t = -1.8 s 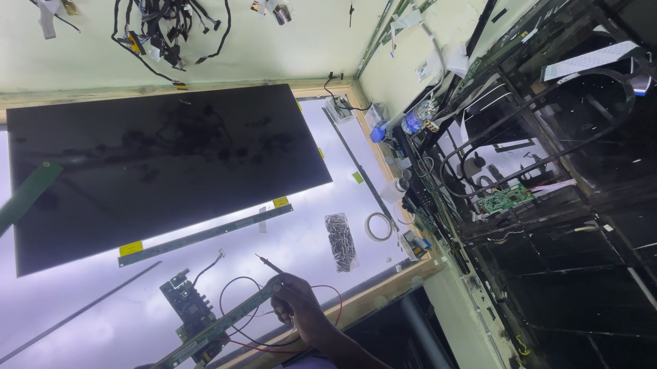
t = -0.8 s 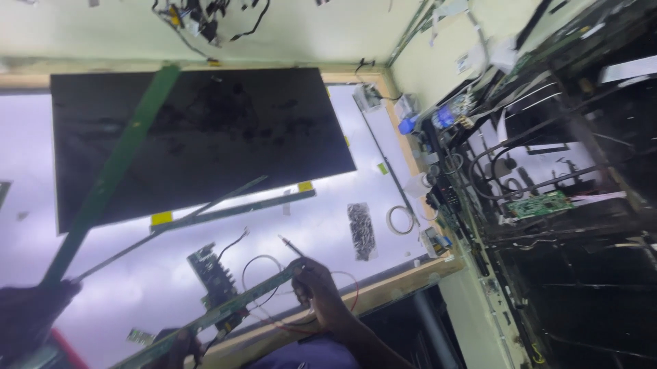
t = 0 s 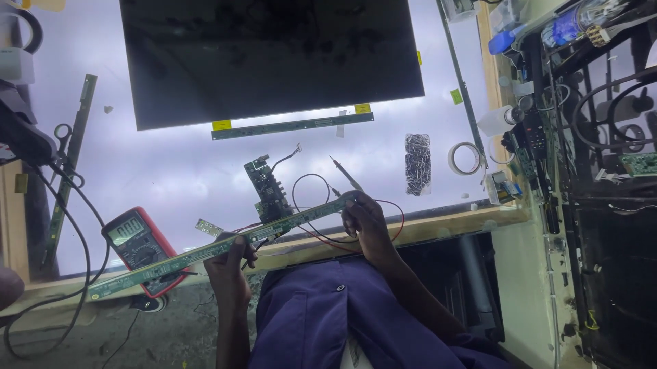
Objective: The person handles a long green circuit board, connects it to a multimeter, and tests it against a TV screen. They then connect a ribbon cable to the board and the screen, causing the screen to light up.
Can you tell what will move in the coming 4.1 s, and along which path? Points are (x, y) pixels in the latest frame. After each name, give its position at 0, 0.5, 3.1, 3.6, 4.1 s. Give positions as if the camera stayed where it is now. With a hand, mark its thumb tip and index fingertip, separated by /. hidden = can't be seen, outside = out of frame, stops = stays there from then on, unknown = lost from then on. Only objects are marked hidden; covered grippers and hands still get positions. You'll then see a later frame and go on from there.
long narrow green circuit board: (228, 245) (231, 244) hidden hidden (228, 206)
right hand: (347, 202)/(344, 207) (351, 202)/(346, 202) outside unknown

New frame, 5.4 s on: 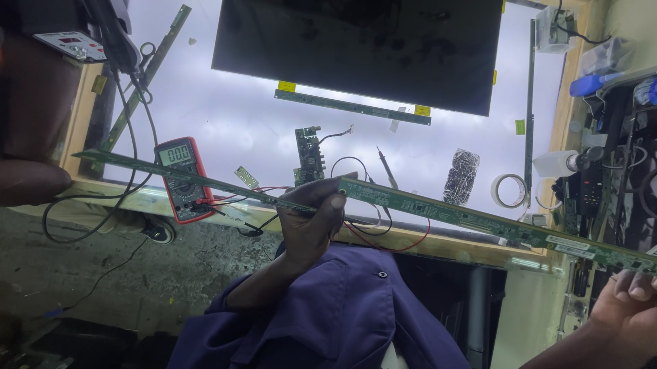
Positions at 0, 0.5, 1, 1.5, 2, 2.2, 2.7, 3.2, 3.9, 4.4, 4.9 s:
long narrow green circuit board: (200, 180) (207, 187) (263, 162) (260, 165) (260, 164) (260, 162) (254, 165) (249, 171) stops
long green circuit board with white labels: (488, 222) (487, 231) (448, 220) (448, 226) (445, 225) (445, 224) (429, 229) (423, 234) (415, 233) (416, 233) (420, 238)
left hand: (337, 199)/(339, 181) (322, 193)/(319, 183) (302, 158)/(305, 150) (298, 159)/(302, 148) (294, 156)/(297, 150) (293, 154)/(297, 150) (288, 151)/(290, 142) (281, 152)/(276, 138) (276, 153)/(276, 141) (275, 158)/(269, 178) (274, 155)/(267, 177)
right hand: outside outside outside outside outside/(642, 307) outside/(639, 307) outside/(636, 330) (637, 359)/(628, 334) (633, 360)/(616, 319) (633, 344)/(636, 308) (640, 361)/(649, 322)

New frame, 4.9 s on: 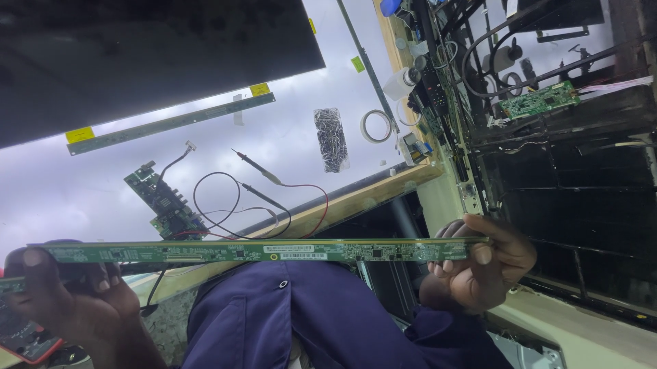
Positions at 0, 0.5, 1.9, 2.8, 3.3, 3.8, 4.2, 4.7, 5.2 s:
long narrow green circuit board: (12, 285) (10, 283) outside outside outside outside outside outside outside
long green circuit board with white labels: (259, 251) (258, 251) (265, 242) (261, 218) (263, 215) (231, 153) (207, 143) (215, 140) (191, 170)
left hand: (42, 250)/(59, 275) (44, 249)/(59, 276) (44, 256)/(38, 267) (46, 272)/(64, 288) (45, 271)/(65, 284) outside/(3, 260) outside outside outside
right hand: (476, 255)/(471, 216) (476, 254)/(470, 216) (461, 228)/(455, 197) (418, 174)/(411, 165) (415, 170)/(409, 159) (356, 144)/(346, 143) (325, 134)/(321, 135) (323, 126)/(322, 133) (302, 152)/(300, 151)

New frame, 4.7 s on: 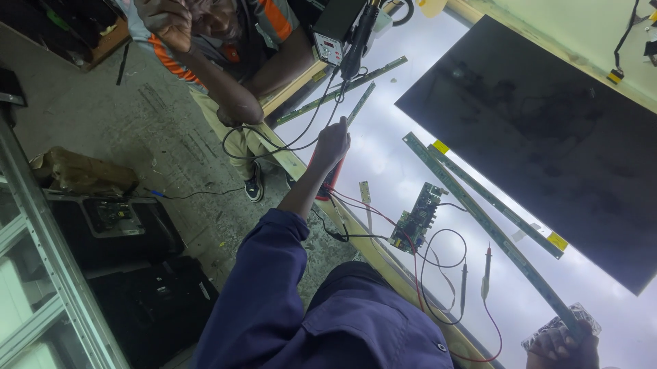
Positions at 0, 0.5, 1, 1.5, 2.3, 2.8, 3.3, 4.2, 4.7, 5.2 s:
long green circuit board with white labels: (493, 231) (474, 229) (467, 228) (465, 239) (455, 244) (433, 246) (416, 240) (401, 238) stops
left hand: (344, 131)/(343, 124) (346, 130)/(345, 120) (375, 148)/(380, 142) (383, 170)/(400, 165) (357, 171)/(363, 161) (352, 183)/(349, 173) (345, 181)/(336, 176) (334, 186)/(321, 174) (323, 181)/(320, 171) (323, 177)/(314, 175)
right hand: (584, 326)/(581, 329) (565, 320)/(565, 318) (568, 328)/(566, 320) (569, 339)/(567, 326) (562, 333)/(559, 324) (535, 322)/(529, 316) (510, 316)/(505, 308) (496, 309)/(492, 302) (492, 306)/(487, 300) (487, 305)/(482, 299)

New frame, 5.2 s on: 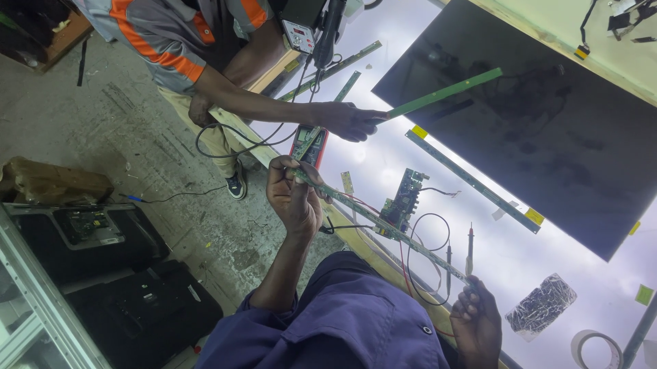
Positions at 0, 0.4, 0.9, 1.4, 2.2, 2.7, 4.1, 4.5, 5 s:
long green circuit board with white labels: (386, 225) (376, 225) (380, 229) (371, 231) (366, 228) (391, 223) (397, 232) (408, 239) (408, 238)
left hand: (306, 170)/(297, 168) (299, 172)/(287, 169) (209, 178)/(177, 177) (271, 196)/(280, 165) (275, 177)/(271, 167) (295, 165)/(292, 142) (311, 166)/(309, 151) stops
right hand: (477, 284)/(471, 278) (473, 282)/(468, 275) (484, 283)/(478, 275) (482, 278)/(475, 270) (504, 295)/(490, 284) (537, 307)/(520, 290) (528, 325)/(510, 304) (522, 327)/(507, 301) (515, 319)/(514, 297)

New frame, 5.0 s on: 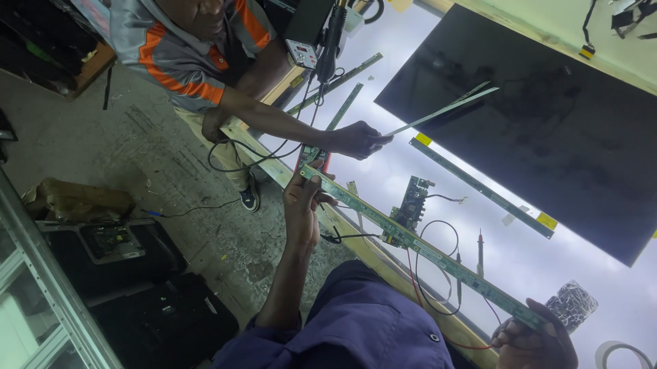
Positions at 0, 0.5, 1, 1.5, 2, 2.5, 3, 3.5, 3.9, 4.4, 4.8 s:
long green circuit board with white labels: (419, 245) (421, 244) (418, 243) (418, 245) (419, 245) (416, 242) (418, 242) (419, 240) (420, 237) (416, 230) (418, 230)
left hand: (317, 177)/(321, 162) (317, 177)/(322, 162) (315, 176)/(322, 163) (310, 177)/(321, 165) (309, 177)/(321, 165) (311, 178)/(321, 166) (319, 177)/(327, 168) (333, 183)/(338, 168) (343, 188)/(352, 180) (376, 208)/(375, 220) (390, 222)/(397, 205)
right hand: (535, 327)/(533, 304) (532, 325)/(531, 304) (541, 323)/(530, 304) (540, 324)/(530, 304) (540, 323)/(531, 304) (537, 324)/(530, 303) (547, 325)/(533, 305) (538, 321)/(532, 301) (537, 313)/(530, 295) (531, 304)/(520, 286) (533, 304)/(521, 285)

